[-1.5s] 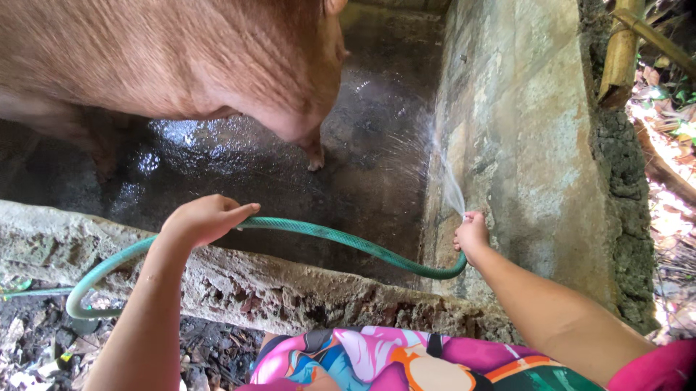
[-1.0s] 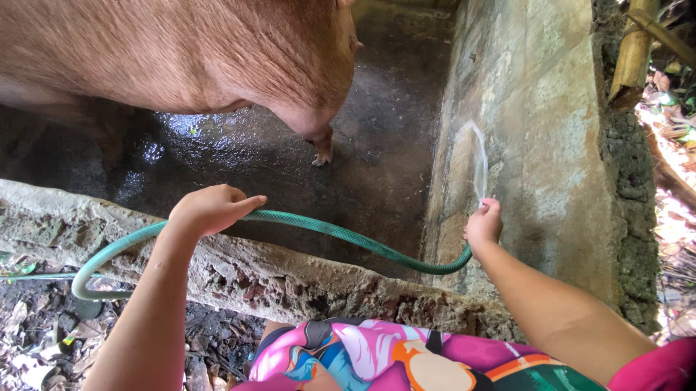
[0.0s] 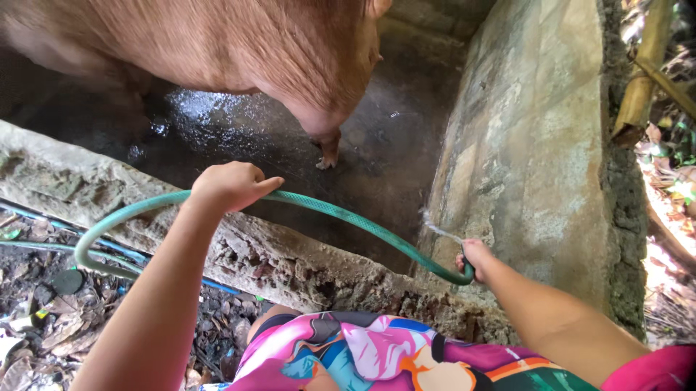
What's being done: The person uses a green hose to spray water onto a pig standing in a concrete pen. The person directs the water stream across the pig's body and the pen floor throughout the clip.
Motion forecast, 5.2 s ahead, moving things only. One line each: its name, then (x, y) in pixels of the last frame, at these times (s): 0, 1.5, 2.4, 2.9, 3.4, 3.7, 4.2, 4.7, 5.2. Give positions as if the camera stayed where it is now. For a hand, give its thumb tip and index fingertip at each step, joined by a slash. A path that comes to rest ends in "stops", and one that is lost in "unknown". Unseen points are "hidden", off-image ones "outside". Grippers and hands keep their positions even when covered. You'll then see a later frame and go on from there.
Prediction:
green garden hose: (332, 210) (337, 196) (336, 204) (345, 180) (339, 177) (338, 182) (331, 183) (325, 183) (324, 181)
left hand: (280, 183)/(256, 196) (260, 182)/(238, 172) (276, 163)/(274, 197) (276, 150)/(276, 188) (274, 151)/(275, 194) (277, 156)/(271, 196) (275, 160)/(266, 200) stops
right hand: (462, 240)/(460, 238) (475, 226)/(478, 226) (467, 240)/(463, 240) (507, 145)/(506, 141) (513, 114)/(512, 108) (510, 109)/(507, 100) (495, 82)/(491, 73) (477, 66)/(471, 55) (461, 46)/(454, 34)

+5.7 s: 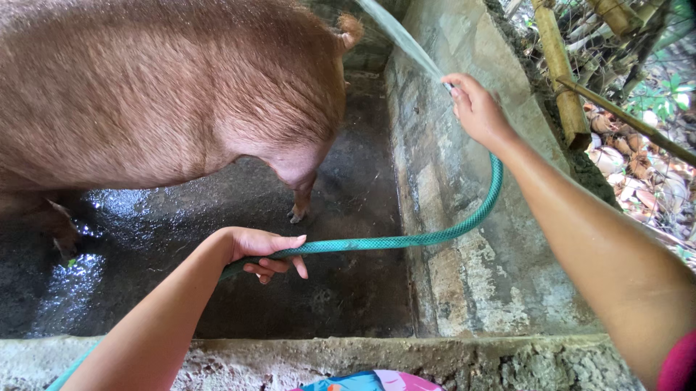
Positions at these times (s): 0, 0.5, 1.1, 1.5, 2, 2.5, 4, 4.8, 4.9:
green garden hose: (359, 244) (359, 245) (364, 245) (368, 246) (371, 254) (375, 262) (378, 259) (378, 275) (380, 279)
left hand: (304, 238)/(302, 279) (302, 237)/(301, 278) (304, 236)/(305, 275) (303, 245)/(307, 277) (305, 247)/(307, 277) (308, 250)/(310, 280) (310, 244)/(312, 277) (314, 255)/(317, 283) (314, 259)/(317, 284)
right hand: (452, 93)/(442, 83) (461, 98)/(453, 90) (480, 110)/(474, 102) (497, 119)/(496, 109) (531, 157)/(531, 150) (536, 212)/(535, 208) (515, 148)/(513, 139) (500, 174)/(493, 165) (500, 181)/(493, 172)

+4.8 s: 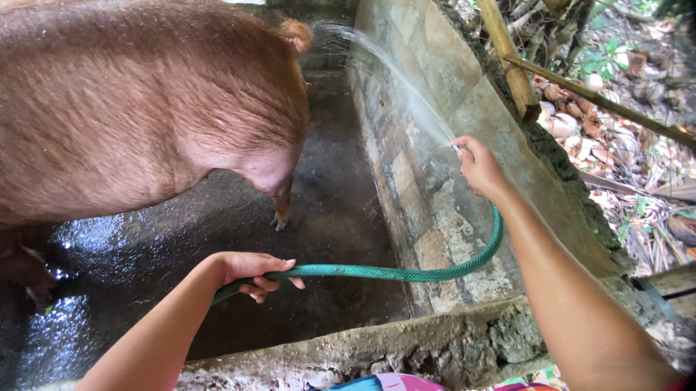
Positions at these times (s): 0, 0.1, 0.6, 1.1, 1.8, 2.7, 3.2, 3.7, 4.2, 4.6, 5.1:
green garden hose: (359, 272) (361, 275) (360, 283) (349, 281) (352, 277) (342, 281) (344, 222) (355, 213) (350, 208) stops
left hand: (292, 263)/(300, 290) (292, 267)/(300, 291) (292, 277)/(299, 291) (288, 278)/(281, 285) (270, 266)/(262, 278) (257, 272)/(246, 289) (280, 212)/(267, 239) (306, 206)/(294, 231) stops
right hand: (460, 153)/(453, 146) (462, 160)/(454, 153) (450, 166)/(445, 159) (442, 168)/(438, 161) (445, 160)/(444, 153) (424, 159)/(421, 155) (441, 113)/(440, 105) (450, 119)/(446, 112) (441, 102)/(437, 97) (440, 105)/(436, 101) (438, 101)/(433, 96)

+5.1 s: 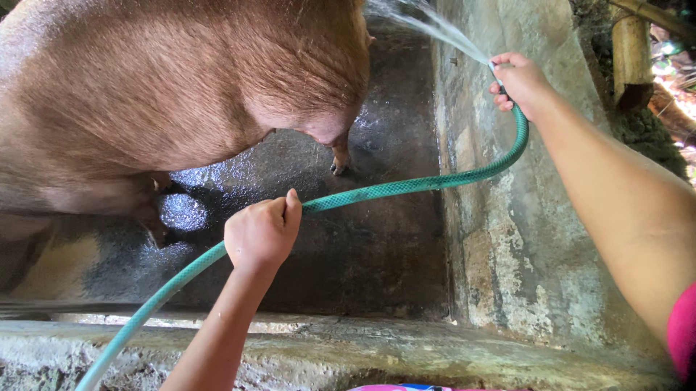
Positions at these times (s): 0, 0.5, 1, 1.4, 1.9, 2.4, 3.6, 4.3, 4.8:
green garden hose: (362, 193) (354, 184) (342, 185) (342, 186) (343, 187) (352, 187) (347, 191) stops
left hand: (294, 193)/(283, 222) (284, 182)/(273, 211) (269, 186)/(260, 218) (268, 189)/(260, 219) (268, 192)/(265, 223) (305, 207)/(282, 206) (309, 209)/(279, 220) stops
right hand: (497, 70)/(493, 63) (485, 68)/(480, 62) (466, 68)/(463, 61) (461, 67)/(459, 61) (457, 62)/(454, 57) (457, 61)/(455, 53) (449, 68)/(446, 62) stops

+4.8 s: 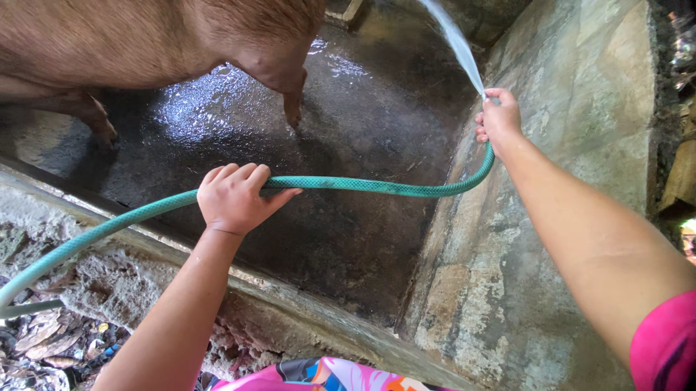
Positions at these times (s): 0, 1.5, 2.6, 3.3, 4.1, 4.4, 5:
green garden hose: (337, 184) (336, 186) (336, 184) (336, 184) (323, 150) (301, 143) (286, 173)
left hand: (294, 186)/(261, 186) (290, 189)/(256, 190) (290, 187)/(256, 187) (292, 188)/(257, 189) (280, 154)/(233, 153) (246, 145)/(199, 138) (221, 170)/(194, 165)
right hand: (485, 102)/(485, 93) (484, 103)/(483, 94) (483, 108)/(483, 100) (484, 112)/(484, 103) (486, 101)/(487, 93) (472, 99)/(474, 91) (458, 111)/(460, 104)

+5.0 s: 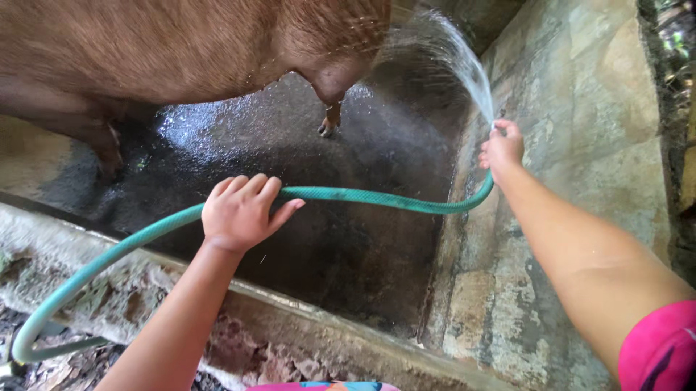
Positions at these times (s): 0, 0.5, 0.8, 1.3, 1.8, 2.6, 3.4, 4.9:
right hand: (494, 131)/(495, 124) (481, 137)/(483, 130) (476, 136)/(476, 128) (473, 135)/(474, 129) (473, 135)/(473, 129) (477, 132)/(478, 125) (482, 135)/(482, 129) (479, 129)/(479, 124)

